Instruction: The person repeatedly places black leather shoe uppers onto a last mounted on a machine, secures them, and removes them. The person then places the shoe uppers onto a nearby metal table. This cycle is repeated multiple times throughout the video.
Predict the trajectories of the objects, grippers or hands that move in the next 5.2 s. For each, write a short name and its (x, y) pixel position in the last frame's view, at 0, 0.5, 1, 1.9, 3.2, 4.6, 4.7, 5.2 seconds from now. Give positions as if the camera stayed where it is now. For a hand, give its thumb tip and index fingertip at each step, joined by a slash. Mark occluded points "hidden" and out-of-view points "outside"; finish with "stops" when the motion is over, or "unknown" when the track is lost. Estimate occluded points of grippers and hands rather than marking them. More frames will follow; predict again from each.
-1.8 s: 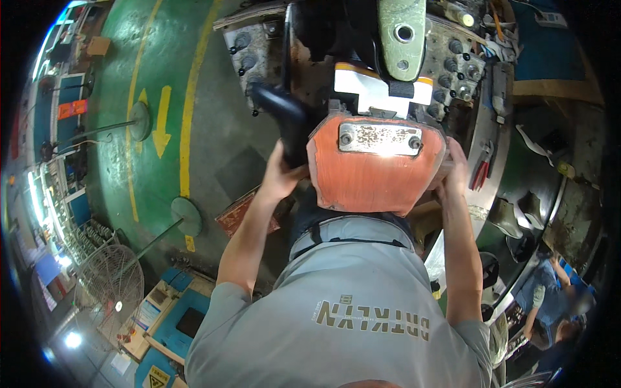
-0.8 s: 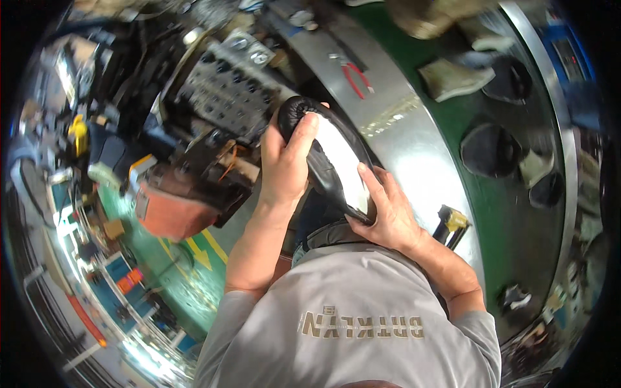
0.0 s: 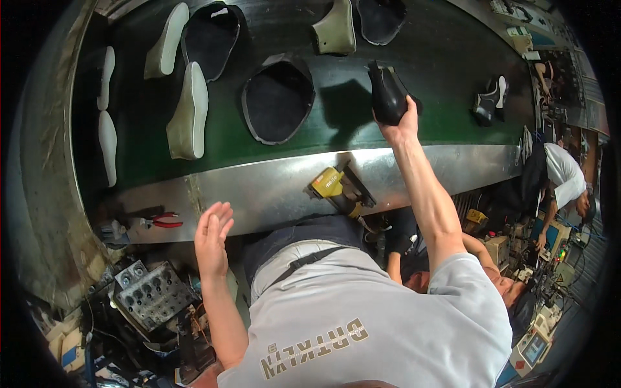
black leather shoe upper: (380, 19) (380, 19) outside (212, 246) (226, 206) (211, 317) (201, 334) (185, 368)
pale green shoe last: (336, 31) (336, 31) (336, 31) (342, 26) hidden (271, 347) (264, 361) (238, 380)
left hand: (212, 215)/(219, 204) (219, 211)/(224, 207) (221, 165)/(220, 152) (186, 240)/(187, 232) (216, 258)/(194, 242) (190, 343)/(199, 339) (188, 362)/(198, 357) outside/(188, 387)
right hand: (407, 96)/(392, 92) (353, 10)/(359, 8) outside outside (257, 118)/(239, 118) (133, 309)/(143, 309) (131, 330)/(141, 330) (159, 381)/(165, 378)

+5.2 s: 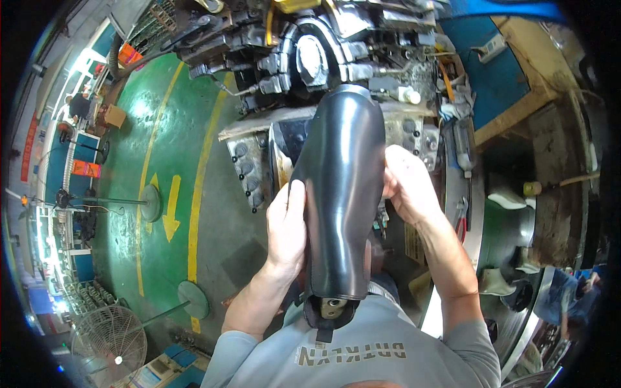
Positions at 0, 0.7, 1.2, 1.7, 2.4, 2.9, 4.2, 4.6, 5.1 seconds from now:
black leather shoe upper: (340, 189) (315, 88) (318, 88) (319, 89) (308, 74) (314, 87) (310, 151) (312, 146) (312, 146)
pale green shoe last: (333, 307) (326, 160) (326, 161) (329, 165) (321, 168) (325, 160) (324, 157) (333, 150) (333, 150)
left hand: (296, 182)/(313, 181) (283, 90)/(300, 93) (284, 89)/(305, 95) (285, 97)/(302, 98) (332, 128)/(339, 122) (277, 120)/(293, 113) (292, 125)/(310, 115) (336, 230)/(339, 230) (302, 251)/(291, 219)
right hand: (390, 150)/(377, 162) (354, 84)/(346, 88) (354, 81)/(342, 85) (355, 89)/(347, 94) (355, 90)/(330, 93) (348, 117)/(328, 117) (349, 109)/(321, 106) (407, 167)/(399, 174) (411, 197)/(405, 204)

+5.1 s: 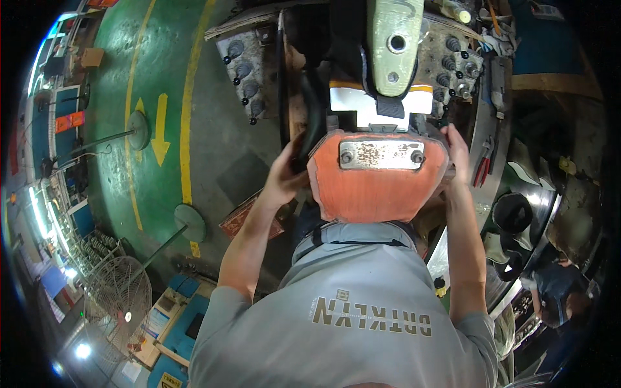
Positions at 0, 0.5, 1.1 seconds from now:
black lasted boot with white insole: (310, 112) (271, 228) (493, 259)
left hand: (318, 174)/(304, 132) (269, 291)/(250, 219) (507, 281)/(520, 257)
right hand: (451, 125)/(443, 132) (467, 202)/(459, 192) (459, 264)/(493, 269)

